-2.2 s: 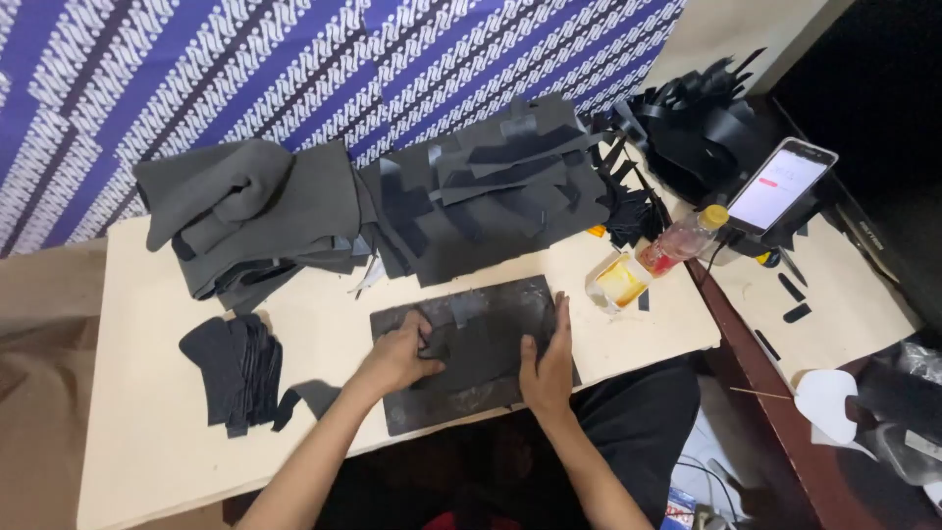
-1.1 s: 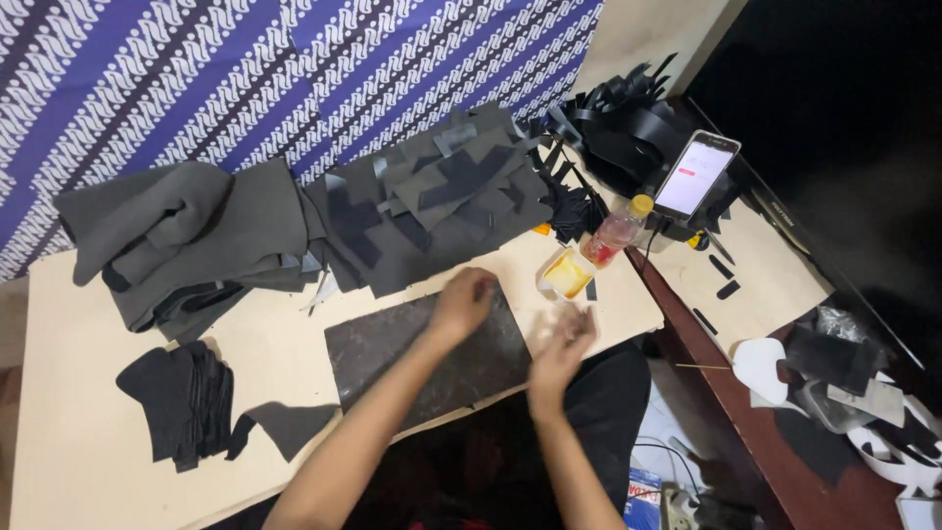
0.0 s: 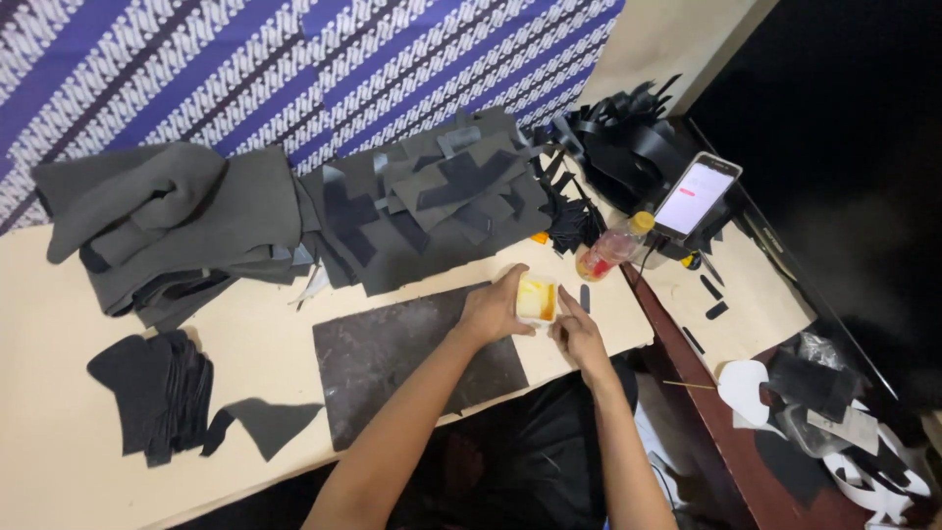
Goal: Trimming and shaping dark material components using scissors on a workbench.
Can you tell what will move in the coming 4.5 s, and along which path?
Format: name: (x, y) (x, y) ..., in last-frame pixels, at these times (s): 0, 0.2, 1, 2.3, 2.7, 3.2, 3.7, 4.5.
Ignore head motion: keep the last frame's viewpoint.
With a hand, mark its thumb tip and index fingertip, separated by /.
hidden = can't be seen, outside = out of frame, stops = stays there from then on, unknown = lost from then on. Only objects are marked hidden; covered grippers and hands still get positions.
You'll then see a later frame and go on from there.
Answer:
large black scissors: (552, 172) (552, 172) (552, 172) (552, 172) (555, 153) (565, 156) (581, 101) (509, 390)
dark leather piece with strap on grey backing: (459, 181) (459, 181) (459, 181) (459, 181) (459, 181) (474, 169) (324, 341) (367, 395)
left hand: (534, 331)/(529, 266) (536, 331)/(527, 268) (533, 330)/(528, 267) (428, 292)/(433, 282) (449, 182)/(433, 166) (463, 204)/(444, 186) (352, 341)/(332, 322) (422, 430)/(395, 398)
right hand: (566, 318)/(560, 289) (562, 318)/(555, 289) (556, 331)/(553, 300) (556, 192)/(570, 182) (544, 179)/(567, 175) (557, 181)/(587, 176) (560, 132)/(589, 122) (428, 425)/(467, 391)

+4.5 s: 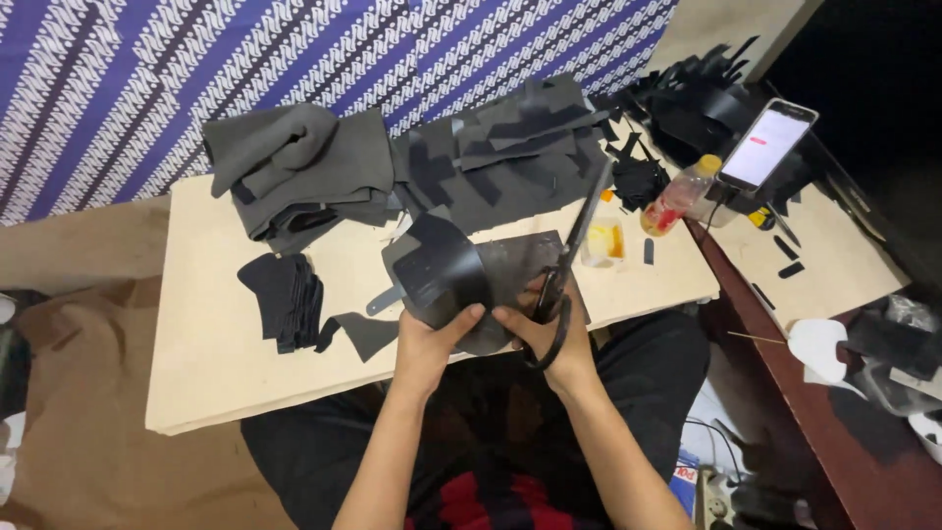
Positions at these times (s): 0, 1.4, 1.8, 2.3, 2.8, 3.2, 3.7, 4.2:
large black scissors: (567, 262) (512, 343) (510, 337) (511, 343) (520, 349) (521, 355) (522, 347) (604, 275)
dark leather piece with strap on grey backing: (446, 280) (420, 250) (420, 249) (427, 253) (448, 270) (452, 272) (444, 288) (488, 318)
left hand: (490, 308)/(468, 288) (459, 287)/(434, 294) (464, 296)/(447, 296) (469, 296)/(454, 295) (485, 311)/(458, 323) (493, 313)/(482, 301) (453, 321)/(443, 295) (473, 347)/(470, 298)
right hand: (495, 308)/(529, 289) (525, 401)/(487, 372) (531, 395)/(484, 369) (517, 396)/(493, 370) (530, 383)/(487, 372) (525, 397)/(495, 363) (521, 400)/(515, 410) (524, 313)/(541, 321)

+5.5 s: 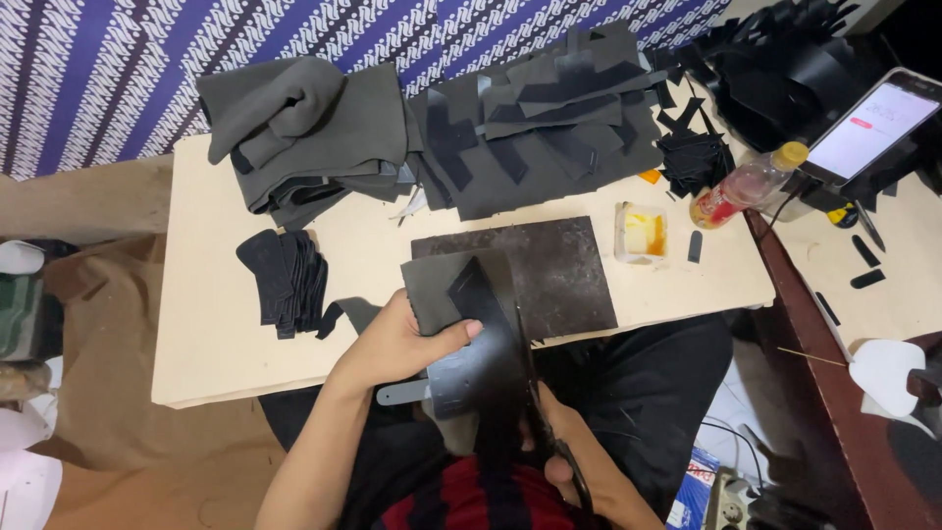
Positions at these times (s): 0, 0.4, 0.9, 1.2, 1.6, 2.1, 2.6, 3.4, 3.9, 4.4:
large black scissors: (536, 395) (539, 396) (539, 389) (544, 384) (545, 360) (565, 342) (626, 284) (523, 356) stops
dark leather piece with strap on grey backing: (468, 339) (477, 351) (483, 355) (493, 377) (484, 345) (482, 355) (515, 315) (408, 270) (429, 285) (431, 287)
left hand: (475, 325)/(437, 334) (482, 324)/(468, 324) (487, 327)/(469, 337) (507, 355)/(492, 350) (499, 338)/(480, 342) (499, 353)/(468, 347) (522, 438)/(524, 471) (448, 289)/(427, 258) (476, 306)/(452, 271) (480, 309)/(454, 267)
right hand: (567, 464)/(503, 369) (568, 458)/(510, 385) (561, 476)/(525, 438) (546, 443)/(513, 363) (529, 429)/(537, 424) (547, 385)/(547, 385) (532, 317)/(563, 304) (525, 426)/(498, 387) (537, 429)/(485, 386) (561, 431)/(493, 399)

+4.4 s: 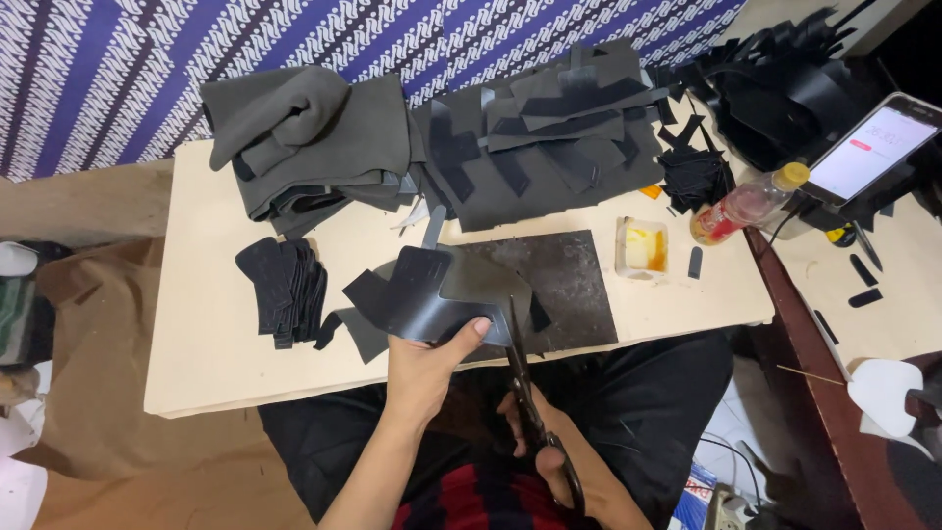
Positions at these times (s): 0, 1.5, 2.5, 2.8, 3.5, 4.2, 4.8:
large black scissors: (520, 371) (598, 325) (513, 398) (514, 395) (520, 397) (521, 395) (581, 354)
dark leather piece with strap on grey backing: (434, 299) (462, 314) (461, 365) (458, 366) (466, 380) (470, 402) (376, 303)
left hand: (483, 321)/(457, 279) (515, 382)/(502, 323) (466, 330)/(461, 303) (469, 326)/(447, 330) (490, 345)/(470, 348) (499, 366)/(500, 365) (361, 249)/(332, 207)
right hand: (564, 448)/(494, 413) (543, 378)/(545, 358) (513, 456)/(494, 393) (512, 405)/(505, 422) (533, 457)/(495, 365) (537, 458)/(497, 407) (567, 382)/(558, 378)

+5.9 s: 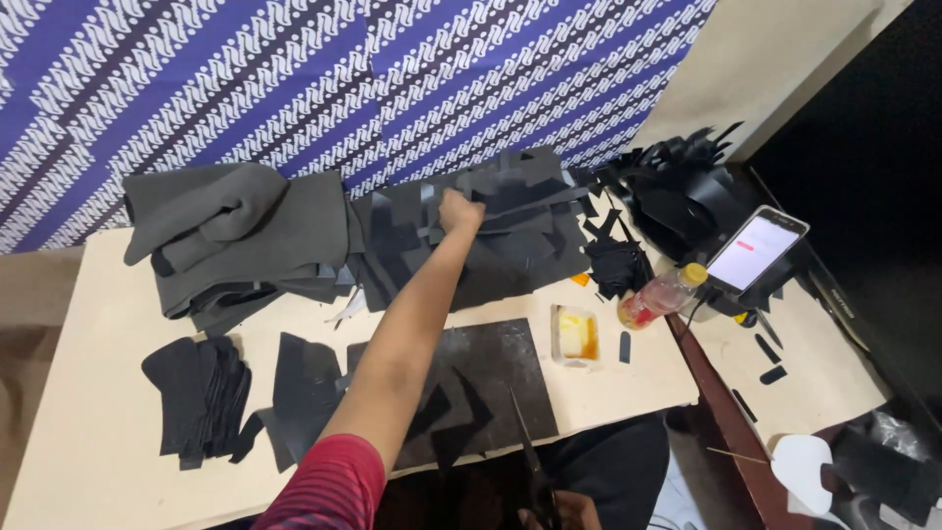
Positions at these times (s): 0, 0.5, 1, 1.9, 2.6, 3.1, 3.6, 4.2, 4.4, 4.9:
large black scissors: (534, 464) (579, 413) (547, 398) outside outside outside outside outside (536, 489) (555, 431)
dark leather piece with strap on grey backing: (515, 199) (432, 397) outside outside outside outside outside outside outside (363, 512)
left hand: (479, 203)/(466, 203) (441, 391)/(453, 362) outside (371, 467)/(355, 479) (392, 489)/(380, 493) (398, 493)/(396, 486) (422, 518)/(410, 517) (418, 510)/(404, 520) (356, 434)/(363, 421) (287, 471)/(312, 438)
right hand: (523, 504)/(549, 497) (510, 449)/(525, 449) (464, 476)/(487, 432) outside outside outside outside outside outside/(509, 526) (474, 472)/(500, 453)

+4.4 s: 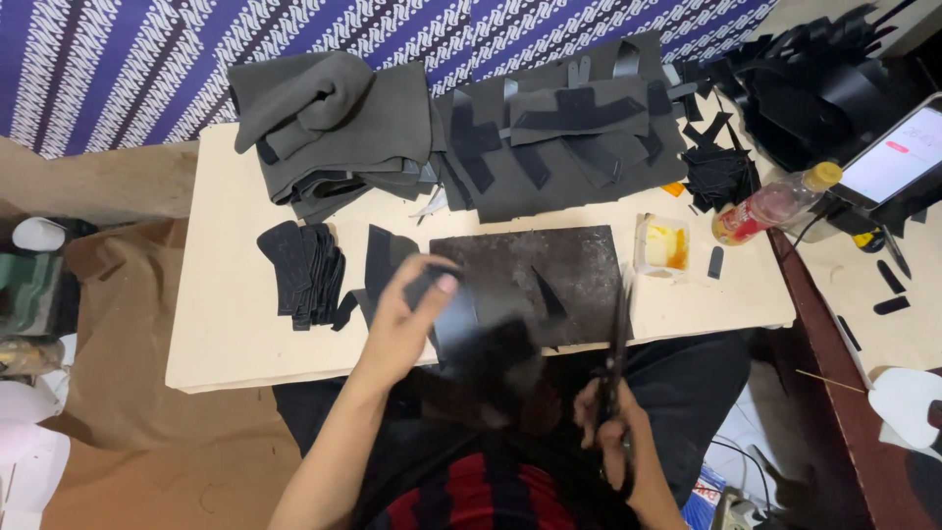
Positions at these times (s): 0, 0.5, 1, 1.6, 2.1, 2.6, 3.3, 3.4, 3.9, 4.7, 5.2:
large black scissors: (612, 368) (639, 316) (604, 340) (616, 315) (598, 325) (508, 381) (517, 379) (518, 375) (533, 376) (644, 306) (641, 244)
dark leather piece with strap on grey backing: (478, 336) (472, 327) (440, 299) (461, 308) (473, 318) (430, 291) (441, 301) (445, 300) (470, 320) (461, 332) (533, 387)
left hand: (453, 287)/(458, 279) (388, 320)/(409, 295) (468, 316)/(456, 293) (459, 319)/(470, 303) (484, 333)/(477, 311) (462, 308)/(436, 273) (486, 325)/(470, 295) (488, 325)/(472, 295) (515, 351)/(497, 323) (489, 404)/(462, 328) (479, 423)/(501, 392)
right hand: (608, 411)/(582, 400) (553, 347)/(579, 334) (561, 385)/(554, 368) (524, 358)/(556, 349) (514, 365)/(551, 340) (515, 449)/(484, 403) (542, 450)/(491, 404) (538, 450)/(493, 387) (550, 442)/(501, 357) (560, 348)/(583, 334) (563, 305)/(593, 279)

